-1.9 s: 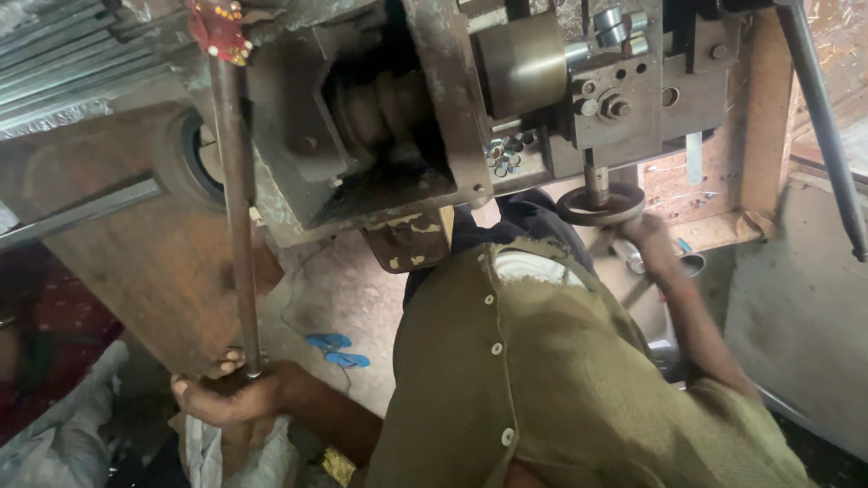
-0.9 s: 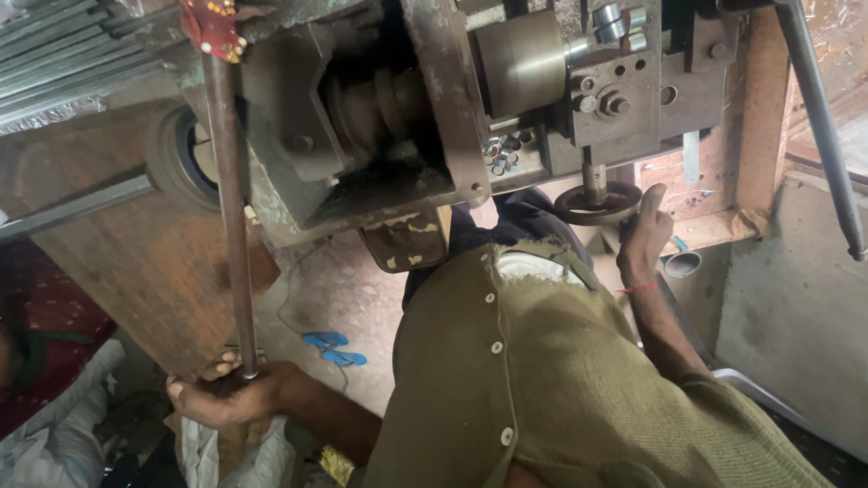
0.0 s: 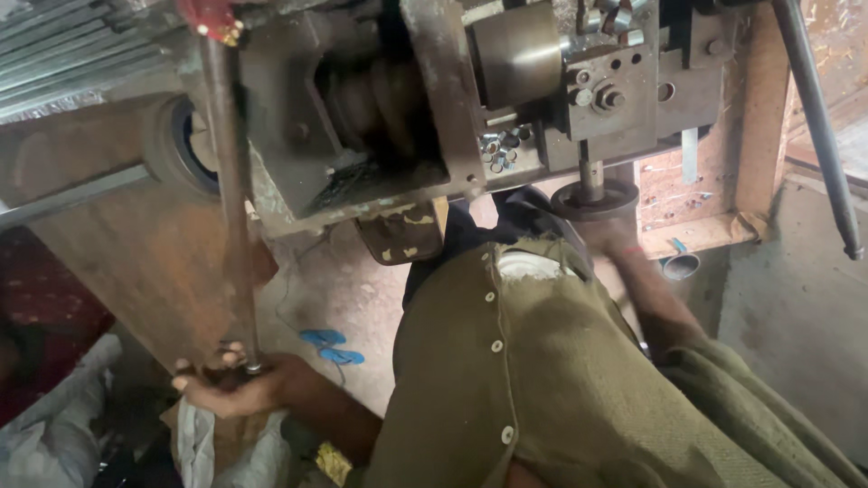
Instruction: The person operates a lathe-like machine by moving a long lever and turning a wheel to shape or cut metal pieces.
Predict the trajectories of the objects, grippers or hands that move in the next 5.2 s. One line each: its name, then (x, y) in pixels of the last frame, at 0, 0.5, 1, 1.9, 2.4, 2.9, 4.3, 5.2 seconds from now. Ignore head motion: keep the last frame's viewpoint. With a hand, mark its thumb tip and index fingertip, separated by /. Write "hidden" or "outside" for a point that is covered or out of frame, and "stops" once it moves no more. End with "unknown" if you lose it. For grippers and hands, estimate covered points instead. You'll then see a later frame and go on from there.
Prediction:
left hand: (226, 357)/(185, 384) (215, 348)/(178, 372) (206, 353)/(171, 372) (209, 354)/(174, 375) (221, 363)/(186, 387) (198, 382)/(178, 365) (213, 353)/(173, 371) (212, 359)/(180, 373)
right hand: (564, 216)/(561, 216) (607, 219)/(604, 197) (639, 190)/(609, 188) (562, 207)/(562, 200) (568, 208)/(569, 201) (610, 212)/(604, 198) (591, 215)/(592, 211) (609, 213)/(607, 201)

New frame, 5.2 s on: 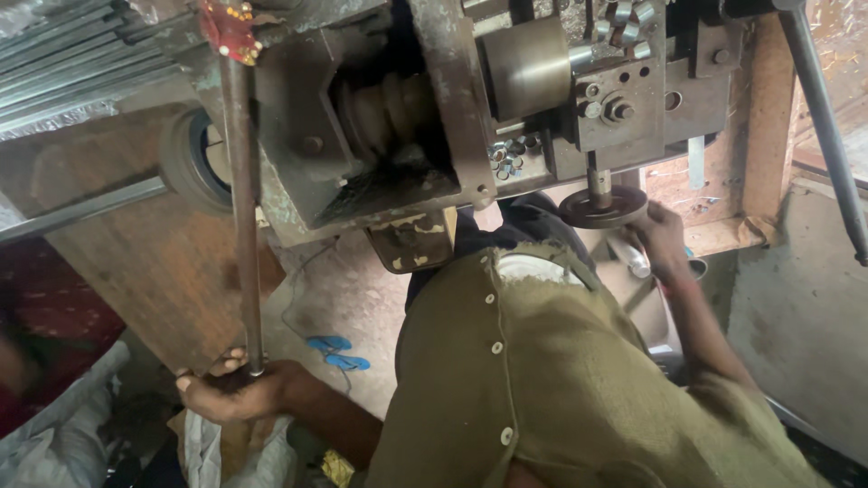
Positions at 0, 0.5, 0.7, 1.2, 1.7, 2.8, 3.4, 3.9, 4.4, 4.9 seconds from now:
left hand: (219, 365)/(188, 378) (196, 385)/(180, 372) (221, 367)/(185, 381) (219, 361)/(184, 380) (221, 363)/(182, 388) (218, 364)/(182, 386) (220, 366)/(183, 383) (219, 362)/(178, 385) (230, 361)/(183, 384) (220, 375)/(183, 381)
right hand: (612, 216)/(610, 204) (653, 192)/(614, 191) (663, 191)/(620, 207) (591, 216)/(589, 214) (579, 235)/(568, 228) (639, 202)/(607, 213) (639, 199)/(609, 206) (613, 225)/(604, 232) (560, 220)/(568, 214) (569, 227)/(573, 227)

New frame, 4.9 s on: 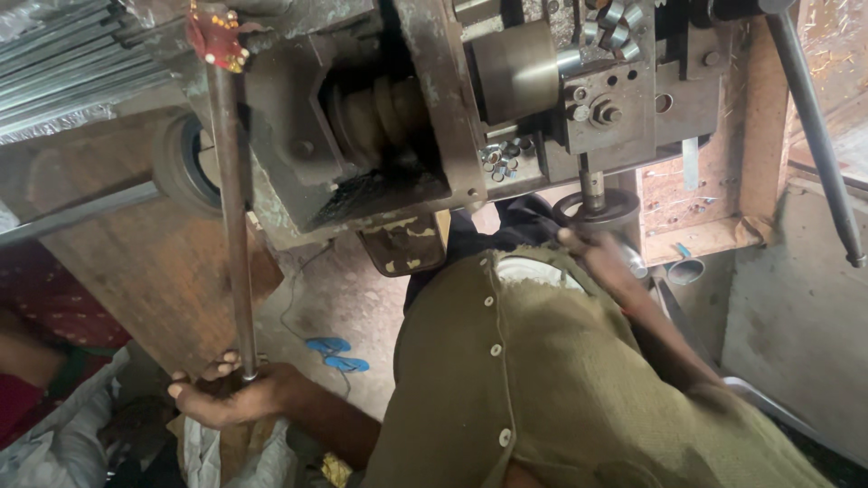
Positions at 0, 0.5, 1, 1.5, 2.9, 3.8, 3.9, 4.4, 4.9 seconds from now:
left hand: (219, 378)/(182, 385) (217, 374)/(177, 380) (225, 366)/(181, 391) (226, 375)/(185, 402) (205, 386)/(174, 380) (222, 375)/(177, 396) (222, 378)/(196, 386) (181, 397)/(183, 369) (202, 388)/(179, 375)
right hand: (567, 228)/(571, 228) (661, 190)/(617, 213) (558, 222)/(566, 219) (560, 231)/(561, 228) (655, 196)/(617, 224) (557, 228)/(557, 212) (578, 214)/(579, 209) (605, 216)/(604, 208) (650, 199)/(610, 197)

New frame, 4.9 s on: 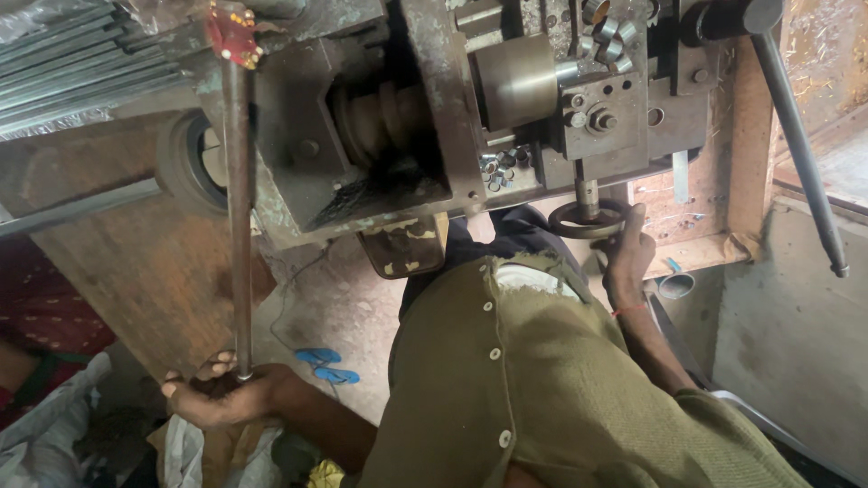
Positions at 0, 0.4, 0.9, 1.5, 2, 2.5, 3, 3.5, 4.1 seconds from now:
left hand: (200, 385)/(177, 373) (189, 393)/(170, 372) (193, 391)/(174, 376) (210, 385)/(183, 384) (185, 395)/(168, 379) (203, 385)/(173, 376) (211, 371)/(170, 389) (215, 362)/(176, 382) (176, 401)/(169, 374)
right hand: (643, 207)/(605, 205) (653, 202)/(612, 227) (579, 221)/(576, 219) (567, 227)/(561, 224) (561, 231)/(562, 228) (648, 206)/(604, 218) (645, 202)/(609, 232) (602, 224)/(601, 223) (557, 239)/(557, 238)

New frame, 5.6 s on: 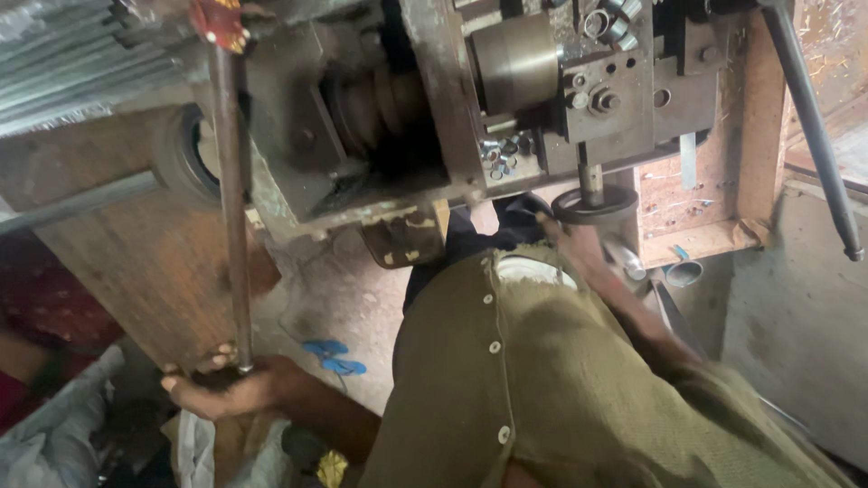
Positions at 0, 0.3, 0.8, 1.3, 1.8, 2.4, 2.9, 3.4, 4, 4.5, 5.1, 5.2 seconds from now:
left hand: (218, 351)/(176, 380) (216, 356)/(171, 386) (204, 375)/(175, 383) (177, 398)/(172, 368) (205, 372)/(171, 374) (216, 362)/(178, 382) (233, 354)/(190, 389) (203, 381)/(171, 372) (207, 372)/(169, 378) (212, 370)/(175, 377) (216, 366)/(174, 380) (215, 376)/(177, 381)
right hand: (556, 218)/(560, 210) (601, 225)/(594, 228) (559, 221)/(560, 222) (573, 224)/(575, 221) (658, 187)/(615, 219) (553, 217)/(555, 211) (569, 223)/(569, 210) (604, 219)/(598, 204) (645, 189)/(607, 192) (648, 188)/(615, 208) (580, 229)/(579, 237) (560, 224)/(564, 224)

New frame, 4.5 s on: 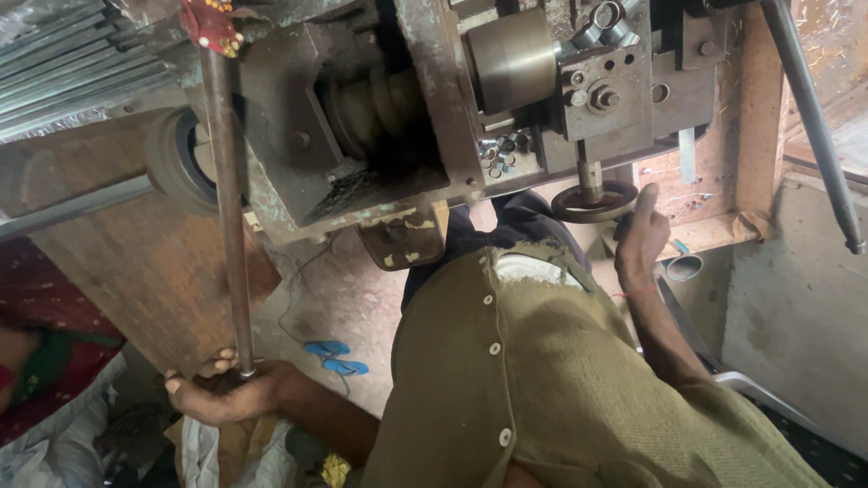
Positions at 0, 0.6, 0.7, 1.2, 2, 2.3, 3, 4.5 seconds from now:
left hand: (215, 371)/(178, 378) (219, 368)/(177, 382) (218, 378)/(180, 383) (192, 396)/(177, 369) (210, 374)/(179, 378) (208, 373)/(178, 378) (215, 364)/(178, 386) (215, 355)/(178, 381)
right hand: (650, 187)/(617, 207) (582, 228)/(581, 236) (562, 223)/(566, 222) (601, 221)/(594, 213) (658, 188)/(618, 214) (642, 192)/(613, 206) (568, 223)/(559, 221) (659, 189)/(617, 221)

